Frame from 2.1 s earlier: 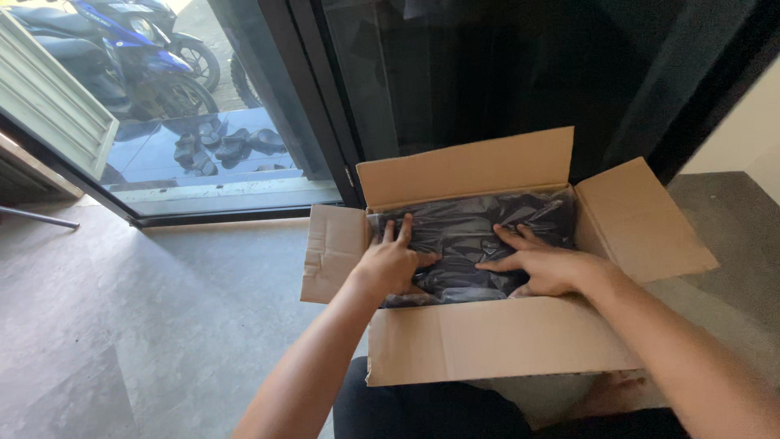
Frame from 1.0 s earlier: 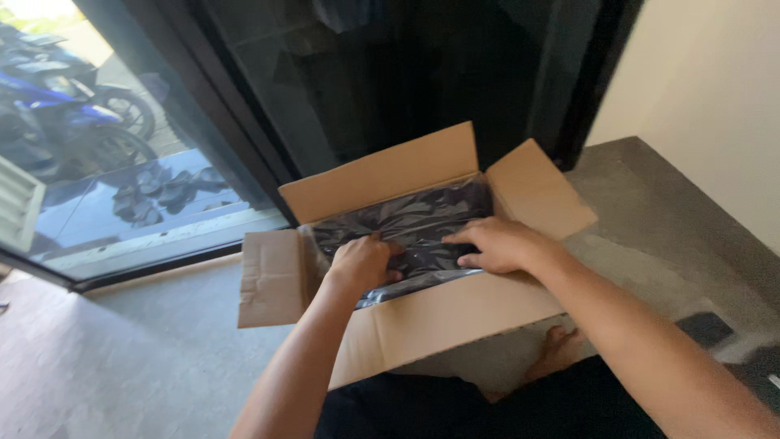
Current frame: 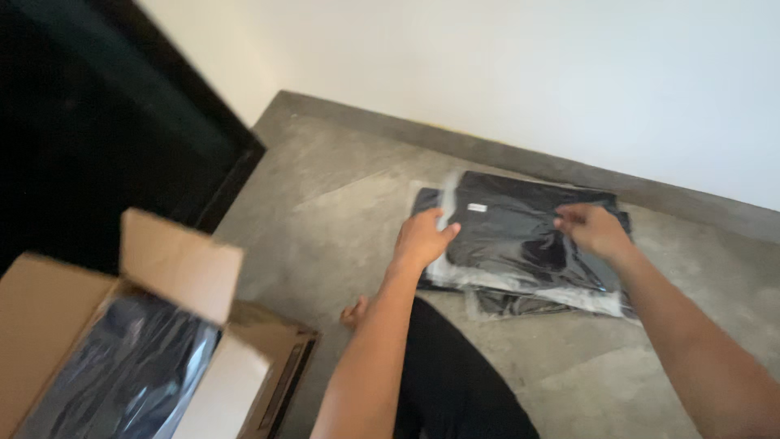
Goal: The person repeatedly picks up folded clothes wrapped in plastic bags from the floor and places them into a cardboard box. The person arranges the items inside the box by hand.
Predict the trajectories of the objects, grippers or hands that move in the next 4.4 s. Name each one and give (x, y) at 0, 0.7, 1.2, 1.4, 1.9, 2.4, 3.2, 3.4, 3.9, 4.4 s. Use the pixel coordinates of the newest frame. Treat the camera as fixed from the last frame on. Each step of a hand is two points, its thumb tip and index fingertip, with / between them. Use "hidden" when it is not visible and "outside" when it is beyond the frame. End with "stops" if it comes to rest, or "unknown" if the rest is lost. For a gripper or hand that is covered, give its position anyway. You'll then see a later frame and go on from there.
black folded garment in clear plastic bag: (530, 238) (539, 234) (539, 239) (536, 242) (535, 242) (516, 229) (142, 328) (41, 420) outside outside
left hand: (457, 227)/(440, 215) (441, 247)/(433, 241) (452, 238)/(443, 230) (453, 241)/(453, 245) (452, 220)/(449, 218) (427, 207)/(430, 188) (20, 424)/(6, 365) outside outside outside
right hand: (557, 221)/(560, 211) (603, 250)/(627, 244) (606, 233)/(606, 236) (603, 242)/(602, 231) (604, 248)/(608, 223) (591, 232)/(592, 212) (307, 196)/(290, 165) (200, 245)/(170, 213) (172, 295)/(150, 280) (204, 396)/(121, 379)

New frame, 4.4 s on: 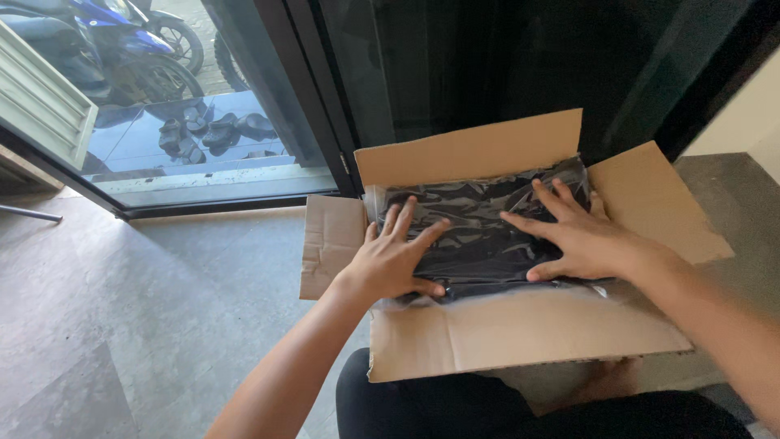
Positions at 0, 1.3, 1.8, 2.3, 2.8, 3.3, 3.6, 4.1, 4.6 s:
left hand: (444, 296)/(446, 221) (427, 292)/(450, 234) (440, 285)/(449, 231) (436, 271)/(432, 236) (451, 254)/(446, 234) (770, 295)/outside outside outside/(732, 414) (760, 431)/(764, 427)
right hand: (529, 279)/(503, 215) (518, 297)/(471, 247) (545, 279)/(501, 220) (544, 255)/(524, 237) (559, 250)/(537, 228) outside outside outside outside

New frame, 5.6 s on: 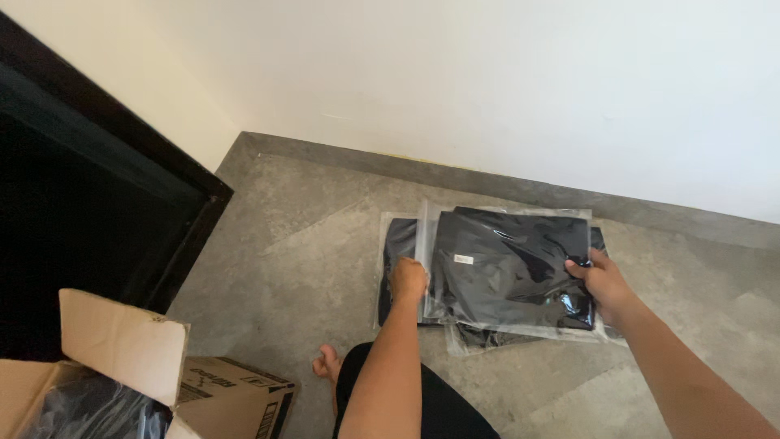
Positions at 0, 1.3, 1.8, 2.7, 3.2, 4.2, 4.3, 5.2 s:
black folded garment in clear plastic bag: (509, 271) (406, 244) (138, 369) outside outside outside outside outside
left hand: (413, 265)/(422, 272) (306, 233)/(307, 213) (8, 433)/outside outside outside outside outside outside
right hand: (566, 264)/(573, 252) (475, 219)/(475, 198) (295, 245)/(281, 211) (118, 382)/(86, 348) (127, 396)/(67, 345) outside/(79, 432) outside/(81, 431) outside

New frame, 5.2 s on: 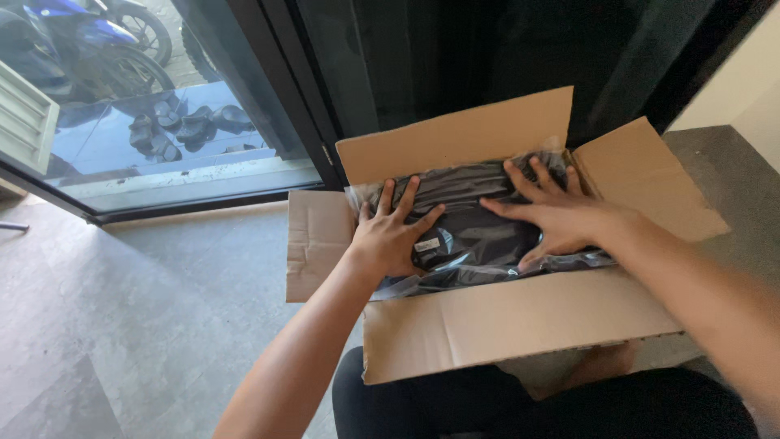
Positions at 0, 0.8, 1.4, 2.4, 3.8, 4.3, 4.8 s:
black folded garment in clear plastic bag: (469, 226) (465, 220) (465, 221) (505, 195) stops
left hand: (422, 277)/(442, 206) (431, 264)/(454, 242) (424, 270)/(424, 212) outside outside/(772, 422) outside/(751, 430) outside/(771, 395)
right hand: (521, 274)/(487, 206) (507, 258)/(486, 243) (505, 250)/(501, 212) outside outside outside outside

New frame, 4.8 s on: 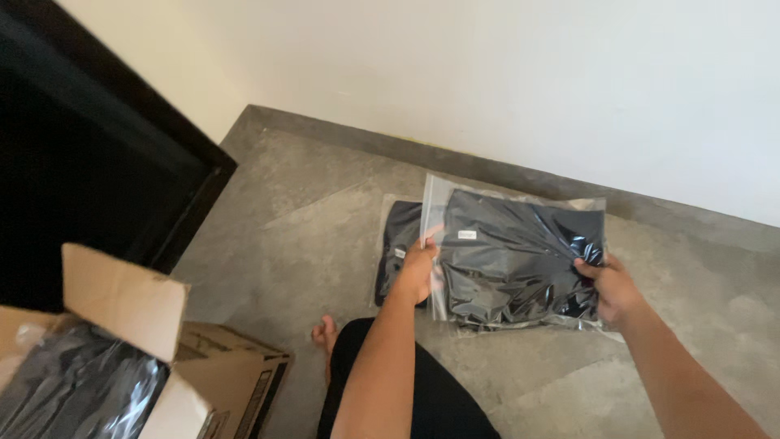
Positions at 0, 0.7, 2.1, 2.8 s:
black folded garment in clear plastic bag: (517, 259) (410, 197) outside outside
left hand: (430, 239)/(431, 234) (293, 192)/(307, 177) outside outside
right hand: (573, 266)/(575, 254) (486, 190)/(492, 178) (106, 336)/(98, 321) outside/(34, 421)

